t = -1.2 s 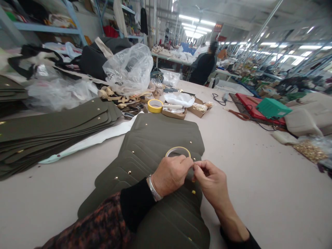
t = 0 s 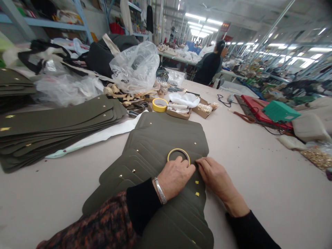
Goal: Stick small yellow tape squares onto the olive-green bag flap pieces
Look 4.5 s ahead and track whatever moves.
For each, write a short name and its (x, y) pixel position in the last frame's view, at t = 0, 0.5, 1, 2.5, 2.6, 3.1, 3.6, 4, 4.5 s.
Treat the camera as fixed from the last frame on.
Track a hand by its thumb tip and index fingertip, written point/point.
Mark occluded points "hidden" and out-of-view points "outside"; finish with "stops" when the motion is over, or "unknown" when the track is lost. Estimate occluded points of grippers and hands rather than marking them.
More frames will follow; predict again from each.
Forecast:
left hand: (188, 171)/(188, 173) (188, 172)/(188, 174) (190, 173)/(188, 174) (193, 170)/(192, 173) (190, 167)/(189, 169) (186, 170)/(186, 172) (185, 169)/(185, 171) (183, 167)/(184, 169) (192, 170)/(200, 157)

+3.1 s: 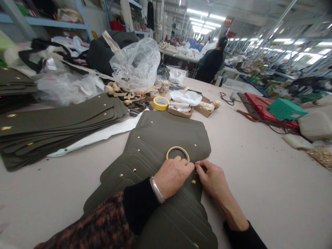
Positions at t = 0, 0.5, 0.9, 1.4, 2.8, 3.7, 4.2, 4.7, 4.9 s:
thin yellow tape roll: (177, 156) (176, 156) (175, 155) (182, 159) (177, 155) (177, 155) (186, 160) (183, 156) (184, 157)
left hand: (188, 170)/(187, 172) (187, 168)/(186, 171) (184, 167)/(185, 169) (194, 170)/(202, 157) (187, 168)/(187, 171) (186, 168)/(187, 170) (191, 166)/(196, 156) (188, 166)/(193, 156) (187, 165)/(192, 156)
right hand: (198, 165)/(195, 168) (202, 170)/(196, 168) (198, 164)/(195, 167) (203, 168)/(198, 163) (197, 158)/(197, 163) (198, 157)/(197, 159) (198, 164)/(199, 169) (193, 164)/(194, 171) (193, 165)/(194, 171)

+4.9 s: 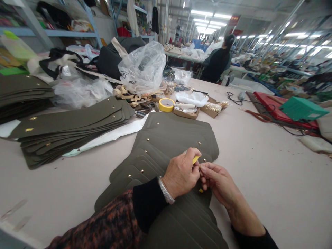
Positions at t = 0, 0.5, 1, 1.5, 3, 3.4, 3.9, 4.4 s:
thin yellow tape roll: (191, 158) (192, 158) (193, 159) (192, 158) (180, 155) (179, 155) (185, 151) (194, 159)
small yellow tape square: (200, 166) (200, 165) (201, 164) (213, 162) (204, 176) stops
left hand: (194, 168)/(200, 158) (195, 166)/(199, 156) (195, 166)/(199, 156) (197, 167)/(200, 156) (192, 167)/(194, 165) (194, 163)/(192, 165) (196, 158)/(201, 156) (202, 168)/(207, 153)
right hand: (201, 167)/(202, 174) (202, 164)/(200, 170) (203, 164)/(201, 169) (215, 162)/(214, 165) (212, 157)/(212, 153) (205, 163)/(202, 163) (207, 169)/(205, 173) (215, 172)/(210, 165)

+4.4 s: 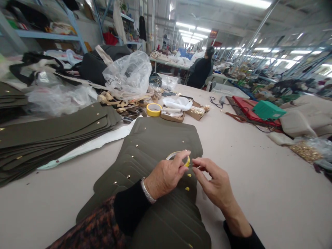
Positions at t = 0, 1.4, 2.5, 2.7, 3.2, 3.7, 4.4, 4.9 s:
thin yellow tape roll: (178, 160) (171, 155) (168, 156) (168, 156) (168, 156) (172, 155) (175, 158) (172, 154)
small yellow tape square: hidden (191, 161) hidden hidden hidden hidden (185, 169) (185, 169)
left hand: (185, 168)/(189, 153) (181, 163)/(182, 165) (177, 166)/(179, 168) (177, 166)/(179, 168) (175, 166)/(179, 167) (181, 164)/(186, 164) (182, 167)/(187, 160) (183, 162)/(181, 168)
right hand: (197, 171)/(193, 164) (192, 160)/(192, 162) (188, 170)/(186, 174) (189, 168)/(188, 165) (190, 171)/(187, 176) (188, 168)/(185, 168) (190, 167)/(187, 169) (186, 162)/(187, 167)

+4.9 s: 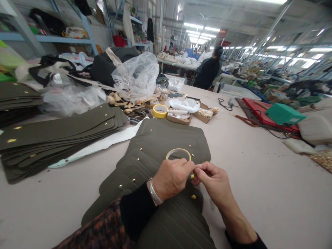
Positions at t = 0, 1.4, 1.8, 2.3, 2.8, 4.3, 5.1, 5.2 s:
thin yellow tape roll: (178, 158) (172, 156) (171, 157) (177, 157) (176, 159) (170, 156) stops
small yellow tape square: hidden hidden hidden hidden (187, 166) (192, 172) stops
left hand: (190, 169)/(189, 174) (181, 167)/(183, 169) (180, 166)/(183, 168) (188, 166)/(191, 161) (188, 169)/(193, 154) (178, 165)/(181, 167) stops
right hand: (194, 168)/(195, 174) (196, 160)/(192, 160) (193, 156)/(192, 159) (199, 168)/(195, 164) (195, 170)/(188, 167) (195, 172)/(194, 176) (197, 176)/(192, 176) (194, 177)/(190, 178)

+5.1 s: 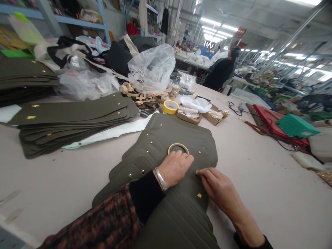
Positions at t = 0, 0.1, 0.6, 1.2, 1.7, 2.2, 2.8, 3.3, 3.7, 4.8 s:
thin yellow tape roll: (178, 152) (178, 153) (187, 156) (190, 160) (186, 158) (179, 152) (178, 153) (180, 151) (179, 149) (193, 161)
small yellow tape square: hidden hidden hidden (199, 165) (202, 161) (199, 156) (201, 160) (203, 165) stops
left hand: (186, 163)/(188, 165) (186, 163)/(188, 165) (196, 165)/(203, 160) (197, 169)/(201, 166) (196, 166)/(195, 168) (188, 165)/(189, 167) (187, 163)/(188, 165) (188, 162)/(189, 164) (185, 160)/(187, 163) (199, 169)/(210, 159)
right hand: (204, 176)/(199, 175) (201, 177)/(196, 177) (200, 173)/(198, 180) (205, 172)/(200, 173) (203, 159)/(203, 162) (201, 156)/(198, 158) (200, 157)/(197, 159) (207, 159)/(203, 161) (207, 155)/(204, 156) (214, 166)/(207, 162)

